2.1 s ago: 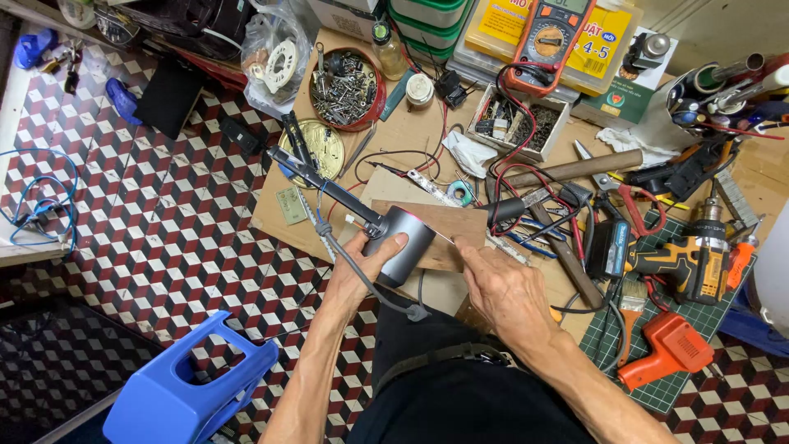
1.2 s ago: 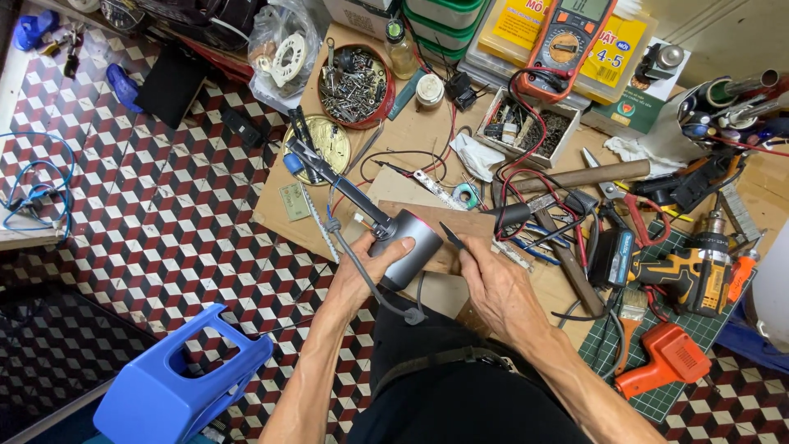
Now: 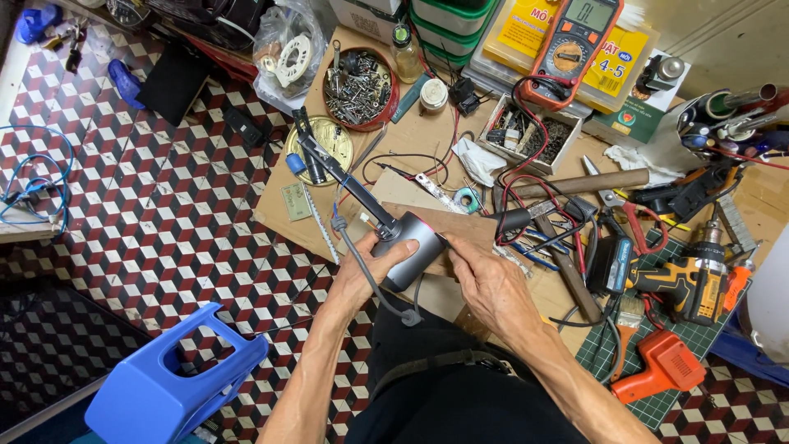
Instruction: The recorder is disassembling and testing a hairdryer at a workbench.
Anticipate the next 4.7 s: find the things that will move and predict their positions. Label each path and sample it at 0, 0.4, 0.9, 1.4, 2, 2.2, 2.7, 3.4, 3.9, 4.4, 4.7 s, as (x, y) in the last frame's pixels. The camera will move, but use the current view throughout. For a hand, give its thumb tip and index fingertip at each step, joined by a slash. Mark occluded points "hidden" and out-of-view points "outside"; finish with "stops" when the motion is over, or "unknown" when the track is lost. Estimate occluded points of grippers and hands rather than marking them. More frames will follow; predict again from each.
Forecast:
grey and pink hairdryer: (397, 238) (396, 238) (395, 237) (395, 240) (396, 242) (398, 243) (403, 250) (413, 255) stops
orange-handled knife: (446, 243) (445, 241) (441, 238) (515, 331) (537, 320) (521, 331) (539, 332) (573, 315) (572, 303) stops
left hand: (412, 245)/(402, 243) (410, 244)/(399, 246) (413, 247)/(397, 242) (417, 255)/(401, 237) (418, 258)/(398, 227) (419, 260)/(398, 227) (431, 266)/(403, 229) (447, 274)/(403, 229) (447, 274)/(405, 226) stops
right hand: (454, 259)/(447, 239) (454, 258)/(447, 239) (459, 266)/(450, 239) (454, 270)/(450, 234) (464, 267)/(450, 240) (461, 277)/(451, 238) (468, 281)/(456, 241) (486, 277)/(479, 257) (478, 273)/(483, 263) (477, 273)/(477, 253) (472, 263)/(481, 267)

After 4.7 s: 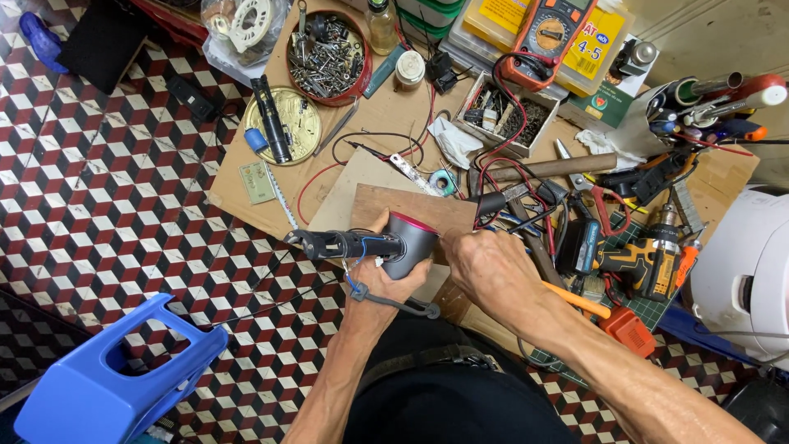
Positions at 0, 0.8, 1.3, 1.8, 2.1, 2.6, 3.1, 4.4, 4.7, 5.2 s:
grey and pink hairdryer: (393, 245) (393, 246) (388, 243) (390, 243) (389, 243) (391, 245) (392, 243) (412, 274) (414, 271) (419, 267)
orange-handled knife: (556, 291) (578, 307) (528, 330) (457, 261) (463, 263) (552, 319) (557, 319) (495, 281) (497, 278) (496, 267)
left hand: (428, 264)/(385, 212) (429, 266)/(385, 214) (421, 266)/(386, 210) (424, 271)/(383, 212) (423, 272)/(379, 212) (423, 272)/(398, 216) (423, 270)/(390, 210) (445, 269)/(400, 234) (447, 266)/(396, 227) (445, 273)/(399, 226)
right hand: (453, 254)/(463, 257) (444, 244)/(458, 254) (447, 263)/(448, 257) (469, 282)/(471, 275) (477, 277)/(485, 273) (477, 279)/(476, 262) (465, 269)/(472, 266) (483, 293)/(487, 271) (487, 291)/(488, 270) (485, 275)/(484, 261)

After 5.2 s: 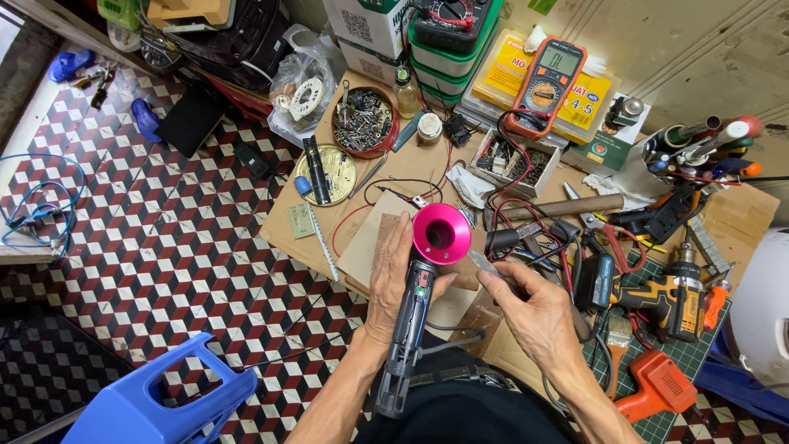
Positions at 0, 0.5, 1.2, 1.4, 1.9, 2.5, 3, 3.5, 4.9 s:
grey and pink hairdryer: (427, 266) (428, 275) (429, 281) (428, 282) (430, 280) (430, 280) (433, 278) (463, 266) (449, 250)
orange-handled knife: (498, 274) (488, 264) (485, 268) (483, 268) (486, 267) (482, 266) (485, 263) (501, 263) (610, 333)
left hand: (452, 278)/(409, 225) (424, 288)/(400, 246) (418, 273)/(408, 226) (417, 274)/(408, 224) (416, 269)/(410, 221) (414, 266)/(406, 224) (428, 282)/(418, 212) (442, 289)/(437, 223) (428, 270)/(425, 193)
right hand: (486, 279)/(488, 271) (474, 269)/(479, 258) (474, 275)/(479, 262) (472, 275)/(480, 262) (474, 273)/(479, 261) (469, 274)/(478, 259) (477, 272)/(483, 261) (498, 279)/(494, 278) (514, 277)/(523, 281)

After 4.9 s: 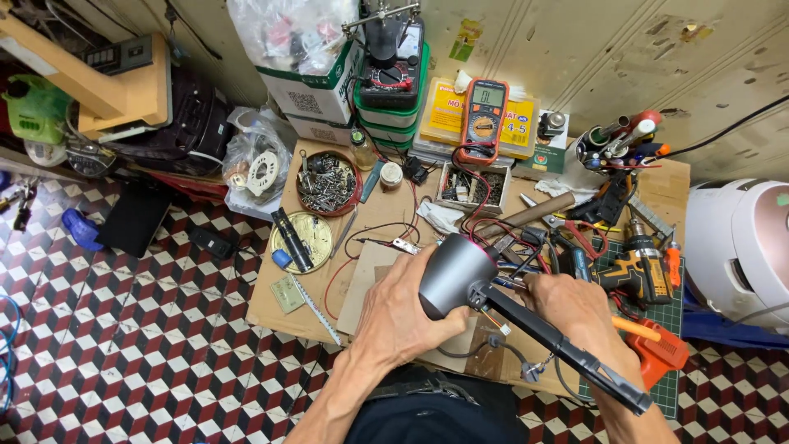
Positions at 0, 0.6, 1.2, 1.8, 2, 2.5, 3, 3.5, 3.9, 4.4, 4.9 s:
grey and pink hairdryer: (475, 291) (444, 244) (451, 251) (454, 265) (454, 268) (451, 271) (454, 269) (454, 270) (455, 268) (459, 268) (453, 261)
orange-handled knife: (623, 324) (519, 354) (493, 331) (512, 321) (512, 327) (510, 325) (512, 322) (511, 326) (499, 340) stops
left hand: (463, 315)/(435, 244) (437, 269)/(398, 213) (430, 257)/(399, 222) (420, 264)/(412, 239) (424, 267)/(412, 242) (425, 265)/(415, 248) (425, 267)/(417, 248) (427, 268)/(415, 245) (434, 270)/(410, 226) (446, 291)/(411, 231) (446, 293)/(404, 235)
right hand: (524, 296)/(532, 298) (513, 311)/(521, 254) (513, 258)/(514, 255) (503, 254)/(514, 269) (502, 255)/(511, 270) (489, 259)/(495, 265) (490, 256)/(496, 260) (491, 265)/(494, 265) (509, 281)/(506, 259) (519, 282)/(505, 254) (523, 281)/(519, 287)

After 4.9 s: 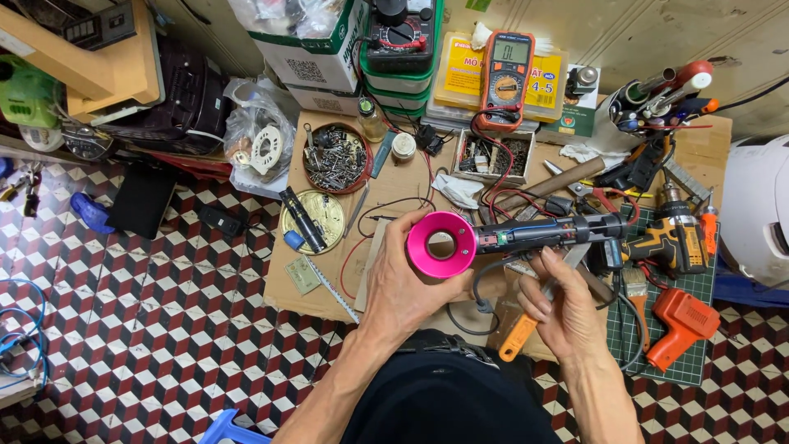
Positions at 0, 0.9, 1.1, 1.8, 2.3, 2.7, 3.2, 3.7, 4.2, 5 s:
grey and pink hairdryer: (476, 241) (481, 257) stops
orange-handled knife: (529, 319) (514, 309) (512, 310) (511, 306) (511, 303) (513, 300) (512, 304) (512, 304) (509, 302) (512, 293)
left hand: (469, 275)/(422, 213) (480, 295)/(464, 249) (477, 295)/(468, 248) (474, 284)/(461, 245) (474, 287)/(461, 245) (474, 275)/(449, 242) (467, 259)/(465, 238) (473, 260)/(468, 238) (453, 254)/(458, 237) (455, 267)/(463, 254)
right hand: (553, 257)/(548, 262) (491, 268)/(485, 258) (488, 268)/(482, 261) (482, 267)/(475, 256) (482, 266)/(474, 258) stops

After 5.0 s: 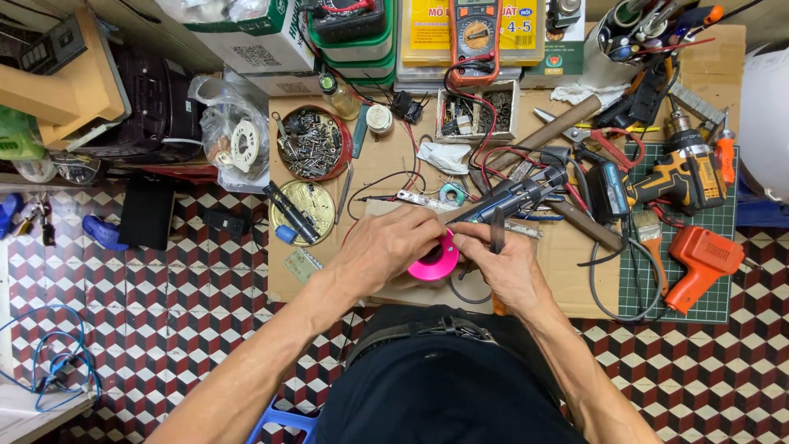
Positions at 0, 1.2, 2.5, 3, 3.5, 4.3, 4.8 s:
grey and pink hairdryer: (457, 237) (454, 238) (443, 260) (441, 270) (435, 265) (437, 270) (416, 255)
orange-handled knife: (498, 265) (493, 276) (527, 259) (514, 294) (471, 239) (489, 274) (496, 272)
left hand: (431, 248)/(437, 233) (441, 272)/(422, 215) (438, 273)/(394, 223) (425, 258)/(403, 229) (421, 251)/(403, 228) (441, 306)/(414, 238) (445, 253)/(412, 224)
right hand: (460, 239)/(450, 231) (456, 244)/(447, 238) (523, 267)/(509, 265) (497, 282)/(470, 274) (477, 247)/(480, 261) (462, 239)/(448, 248) (472, 249)/(451, 235)

